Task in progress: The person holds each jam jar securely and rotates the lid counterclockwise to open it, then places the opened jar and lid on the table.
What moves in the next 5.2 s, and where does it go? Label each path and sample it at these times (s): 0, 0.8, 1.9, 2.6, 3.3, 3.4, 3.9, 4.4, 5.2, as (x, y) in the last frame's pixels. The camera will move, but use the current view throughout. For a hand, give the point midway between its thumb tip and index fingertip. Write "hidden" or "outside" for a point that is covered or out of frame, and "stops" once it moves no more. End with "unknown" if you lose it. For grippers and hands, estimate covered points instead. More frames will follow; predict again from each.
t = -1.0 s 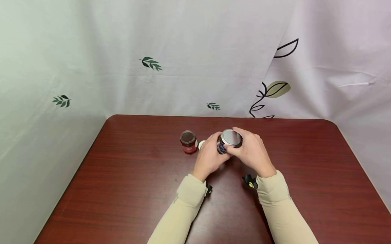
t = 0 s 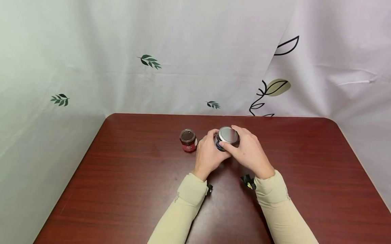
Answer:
right hand: (225, 135) (223, 136) (224, 137) (224, 137) (223, 138) (223, 138) (223, 137) (221, 136) (219, 141)

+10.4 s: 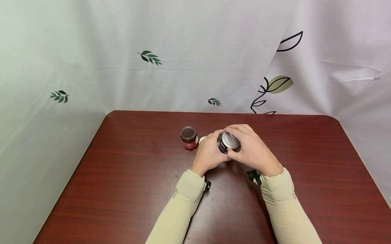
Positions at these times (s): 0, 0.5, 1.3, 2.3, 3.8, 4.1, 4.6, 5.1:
glass jar of dark blueberry jam: (223, 145) (223, 145) hidden (224, 145) (228, 143) (229, 143) stops
silver metal jar lid: (231, 140) (230, 141) (231, 141) (234, 140) (249, 132) (251, 132) (252, 135) (250, 137)
right hand: (226, 141) (226, 142) (226, 143) (227, 140) (244, 131) (248, 132) (248, 135) (248, 137)

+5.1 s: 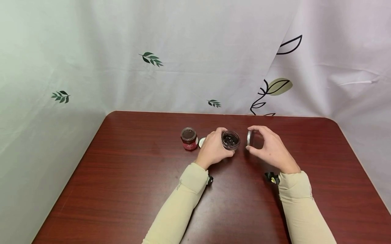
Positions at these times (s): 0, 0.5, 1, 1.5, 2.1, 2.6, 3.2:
silver metal jar lid: (250, 138) (250, 140) (249, 141) (247, 142) (245, 144) stops

